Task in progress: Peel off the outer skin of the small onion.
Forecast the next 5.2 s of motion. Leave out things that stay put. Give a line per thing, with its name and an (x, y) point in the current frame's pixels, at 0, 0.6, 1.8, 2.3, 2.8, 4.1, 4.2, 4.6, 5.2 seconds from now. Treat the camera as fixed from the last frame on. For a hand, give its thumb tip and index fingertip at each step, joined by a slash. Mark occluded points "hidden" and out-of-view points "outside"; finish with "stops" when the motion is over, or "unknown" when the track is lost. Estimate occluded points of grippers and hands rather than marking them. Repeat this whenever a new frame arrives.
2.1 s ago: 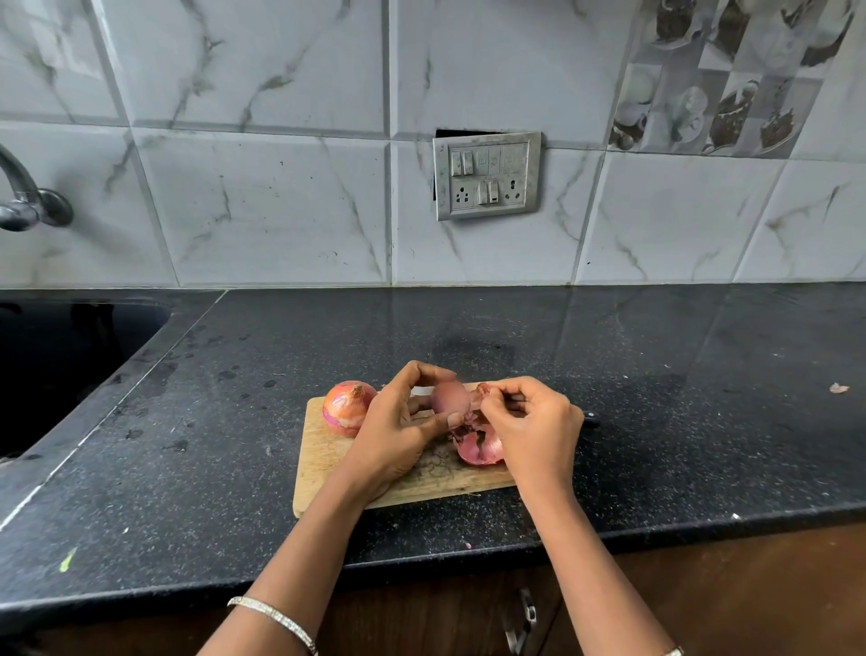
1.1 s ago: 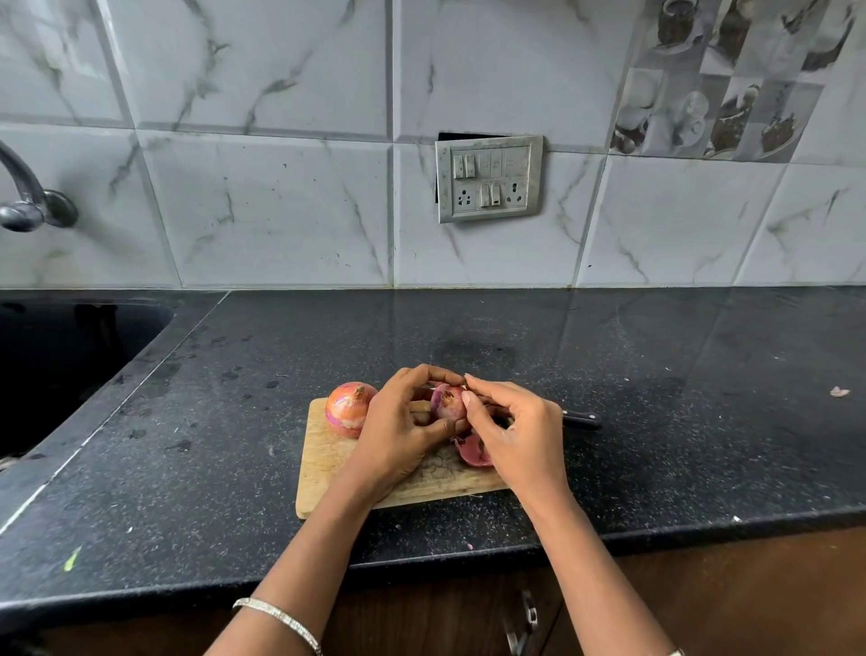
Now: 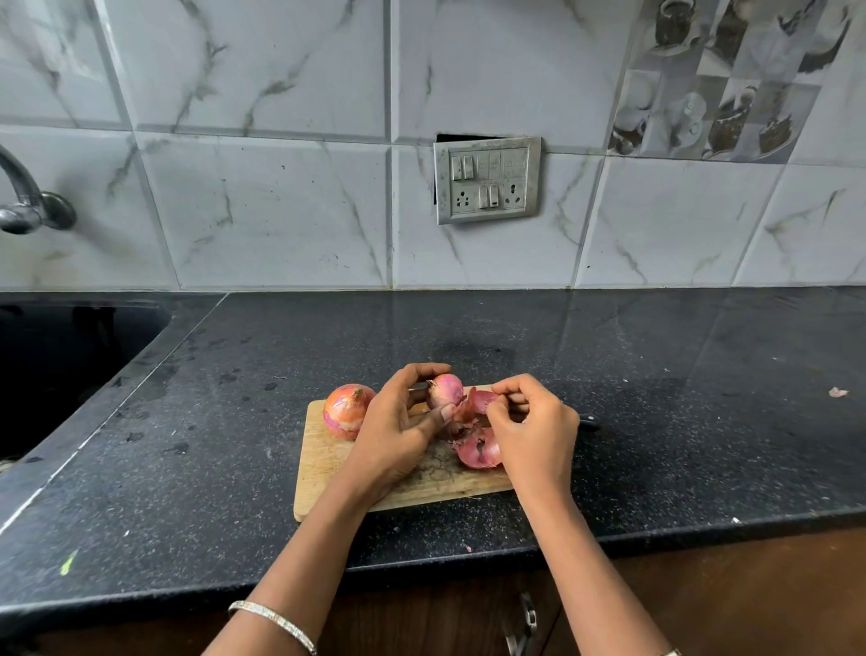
left hand: (454, 408)/(450, 369) (455, 405)/(451, 365) (459, 419)/(448, 379) (468, 422)/(453, 379) (468, 422)/(447, 381) (446, 380)/(460, 374) (450, 384)/(462, 374) (468, 417)/(458, 379) (460, 428)/(441, 386)
right hand: (492, 398)/(493, 396) (468, 403)/(459, 374) (462, 399)/(457, 390) (473, 392)/(469, 390) (463, 394)/(465, 396) (462, 388)/(467, 395) (461, 386)/(464, 397) (473, 397)/(476, 413) (502, 404)/(491, 382)

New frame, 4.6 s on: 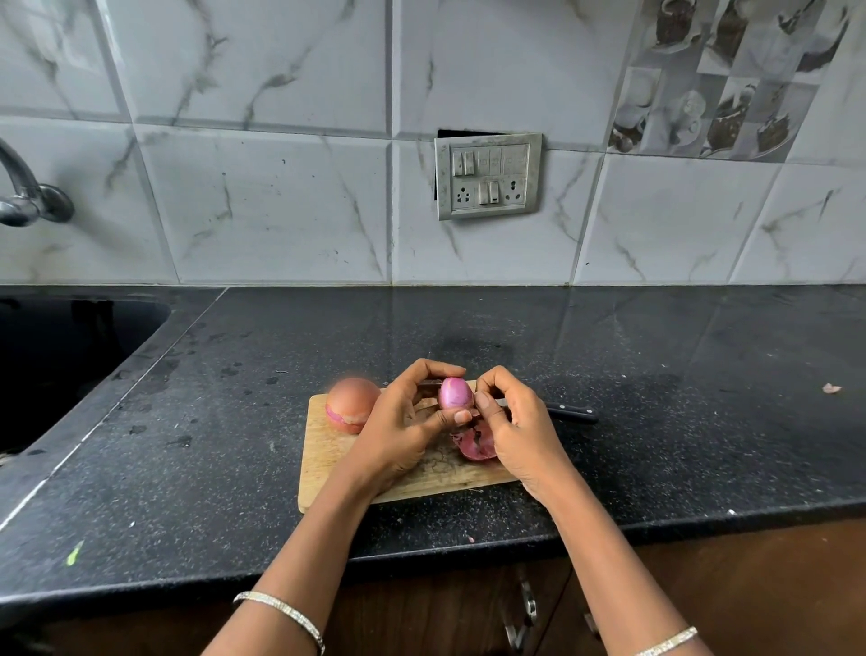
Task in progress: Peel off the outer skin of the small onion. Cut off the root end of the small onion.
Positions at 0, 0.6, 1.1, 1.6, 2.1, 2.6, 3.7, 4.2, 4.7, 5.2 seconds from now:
small purple onion: (455, 395) (446, 398) (429, 401) (429, 417) (429, 421) (431, 422) (429, 422) (425, 423) (421, 416) (422, 416)
black-handled kitchen knife: (510, 403) (510, 403) (508, 403) (492, 403) (474, 436) (468, 431) (462, 426) (472, 424) (460, 378) (463, 379)
left hand: (470, 410)/(460, 373) (462, 422)/(443, 380) (450, 427)/(430, 392) (446, 437)/(434, 406) (447, 440)/(445, 401) (447, 441)/(443, 405) (449, 441)/(443, 407) (446, 445)/(433, 410) (437, 444)/(414, 396) (438, 438)/(422, 393)
right hand: (475, 392)/(478, 406) (503, 398)/(493, 376) (510, 408)/(511, 395) (504, 401)/(490, 381) (491, 435)/(469, 412) (483, 434)/(466, 413) (471, 435)/(456, 408) (486, 418)/(470, 389) (437, 403)/(443, 409) (444, 397)/(443, 405)

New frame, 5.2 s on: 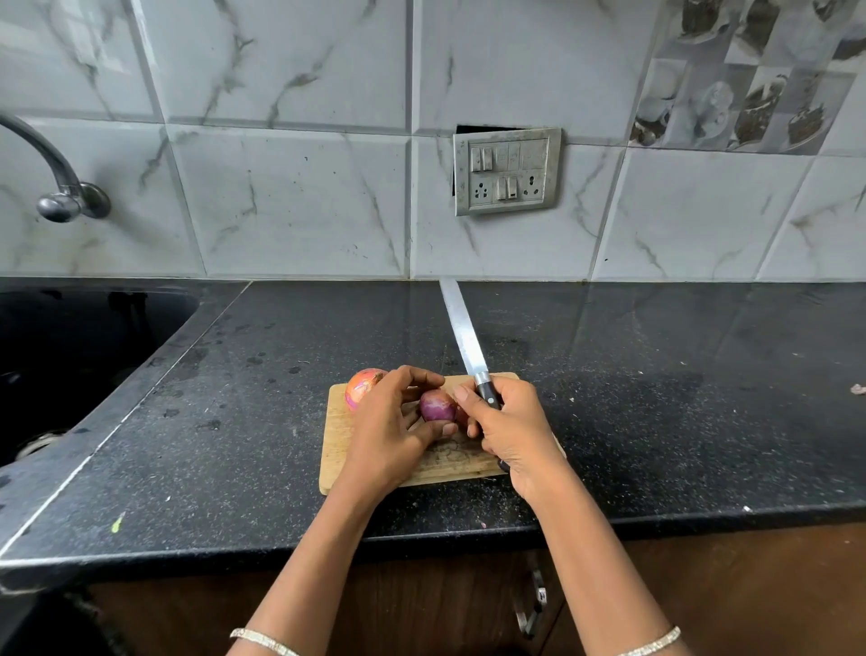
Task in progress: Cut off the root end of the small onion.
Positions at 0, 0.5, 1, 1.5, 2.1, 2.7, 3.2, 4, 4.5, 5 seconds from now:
black-handled kitchen knife: (478, 371) (495, 367) (479, 385) (484, 392) (492, 396) (459, 414) (481, 410) (473, 404) (471, 402) (492, 383)
left hand: (453, 427)/(438, 384) (460, 425)/(440, 380) (447, 411)/(437, 375) (461, 423)/(441, 380) (462, 418)/(439, 375) (456, 419)/(437, 374) (458, 418)/(429, 381) (457, 405)/(432, 380) (450, 396)/(439, 381) (454, 403)/(436, 381)
right hand: (458, 388)/(458, 396) (464, 381)/(467, 384) (472, 387)/(464, 392) (480, 396)/(480, 363) (486, 410)/(475, 386) (459, 427)/(452, 384) (479, 419)/(474, 394) (474, 416)/(469, 389) (468, 407)/(467, 376) (458, 378)/(466, 390)

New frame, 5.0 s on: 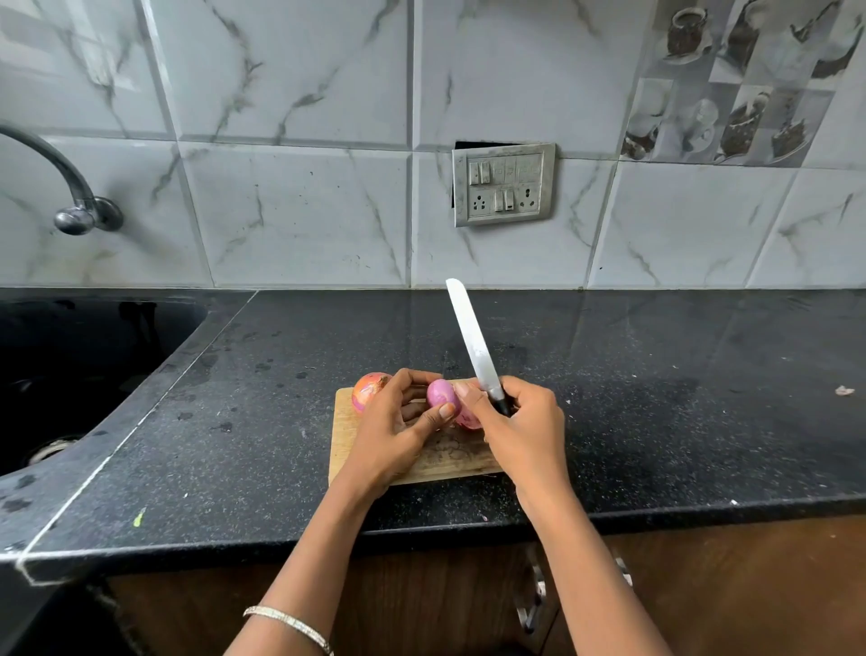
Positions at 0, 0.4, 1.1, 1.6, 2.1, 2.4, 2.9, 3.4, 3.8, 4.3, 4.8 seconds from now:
black-handled kitchen knife: (491, 384) (483, 381) (485, 380) (496, 380) (485, 394) (465, 409) (467, 402) (480, 391) (465, 404) (488, 388) (463, 402)
left hand: (456, 404)/(439, 383) (455, 415)/(434, 387) (454, 417)/(432, 387) (452, 411)/(435, 382) (443, 397)/(436, 374) (434, 391)/(435, 376) (434, 388)/(438, 379) (436, 392)/(435, 377) (437, 394)/(436, 381) (442, 399)/(437, 387) (447, 407)/(432, 385)
right hand: (459, 380)/(467, 392) (456, 387)/(461, 395) (452, 392)/(455, 395) (477, 388)/(481, 399) (468, 388)/(464, 392) (466, 414)/(472, 414) (474, 407)/(481, 408) (485, 396)/(490, 400) (473, 407)/(478, 412) (489, 395)/(496, 401) (466, 406)/(473, 412)

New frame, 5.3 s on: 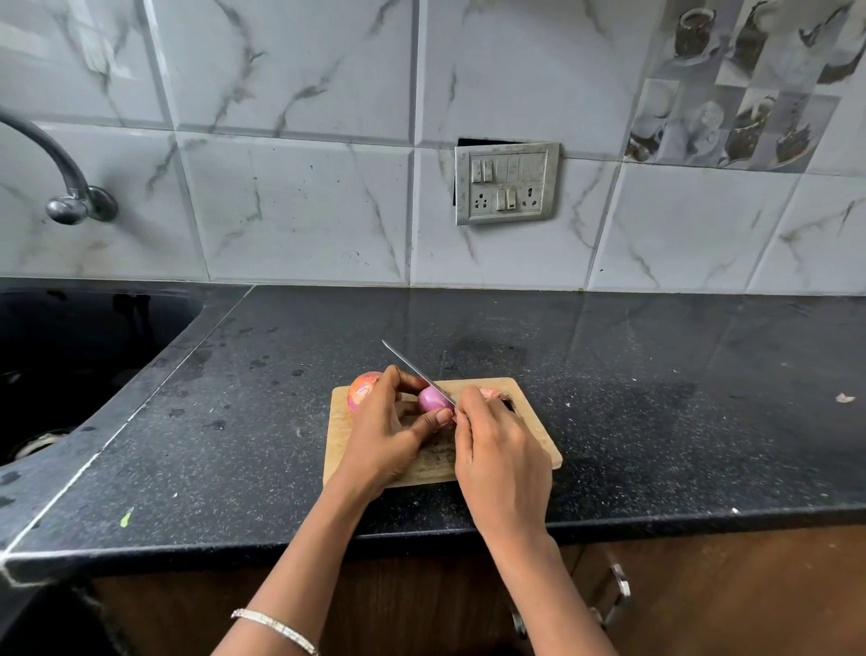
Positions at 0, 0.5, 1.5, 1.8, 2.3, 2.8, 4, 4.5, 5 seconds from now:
black-handled kitchen knife: (456, 407) (481, 404) (484, 393) (463, 408) (477, 402) (468, 411) (480, 408) (483, 387) (481, 385)
left hand: (443, 416)/(423, 396) (453, 424)/(428, 400) (452, 418)/(429, 399) (447, 412)/(431, 388) (451, 413)/(441, 396) (452, 434)/(431, 393) (449, 439)/(421, 406) stops
right hand: (465, 407)/(465, 408) (479, 416)/(484, 407) (492, 407)/(497, 404) (469, 415)/(476, 421) (485, 412)/(486, 408) (475, 418)/(482, 424) (486, 421)/(492, 409) (444, 398)/(451, 389) (443, 397)/(450, 393)

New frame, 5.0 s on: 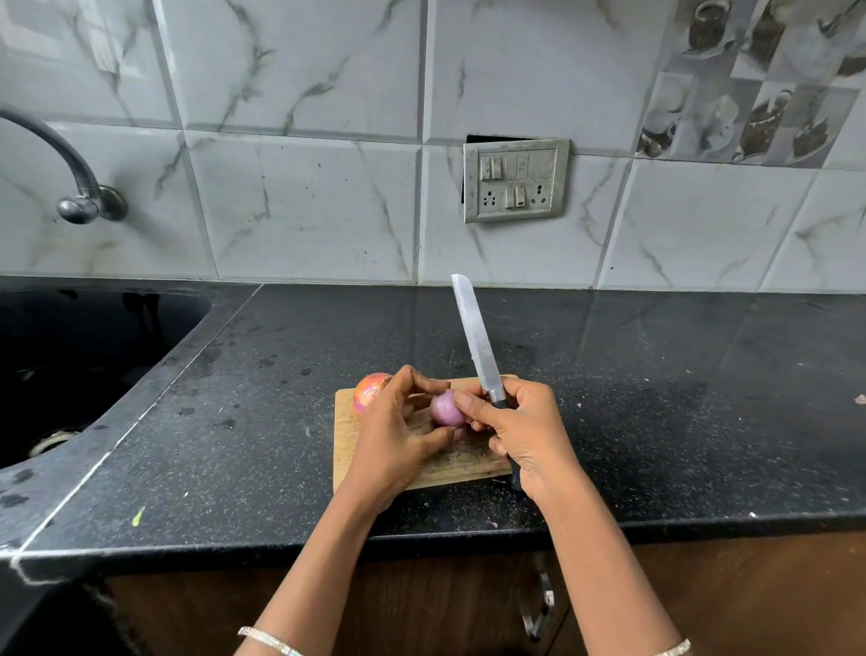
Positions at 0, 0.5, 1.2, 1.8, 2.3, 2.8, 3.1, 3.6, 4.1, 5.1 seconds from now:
black-handled kitchen knife: (492, 385) (497, 383) (490, 390) (504, 388) (489, 392) (482, 413) (481, 414) (477, 417) (479, 416) (481, 425)
left hand: (456, 436)/(430, 402) (462, 435)/(433, 400) (459, 438)/(434, 401) (460, 440)/(436, 397) (464, 435)/(442, 393) (452, 407)/(450, 374) (439, 398)/(446, 369) (431, 403)/(444, 379) (427, 396)/(441, 378) (437, 395)/(442, 376)
right hand: (454, 397)/(461, 394) (480, 388)/(481, 392) (455, 401)/(457, 393) (485, 404)/(474, 390) (455, 396)/(456, 386) (481, 397)/(463, 358) (476, 401)/(467, 361) (465, 405)/(457, 366) (471, 398)/(467, 359) (469, 406)/(461, 371)

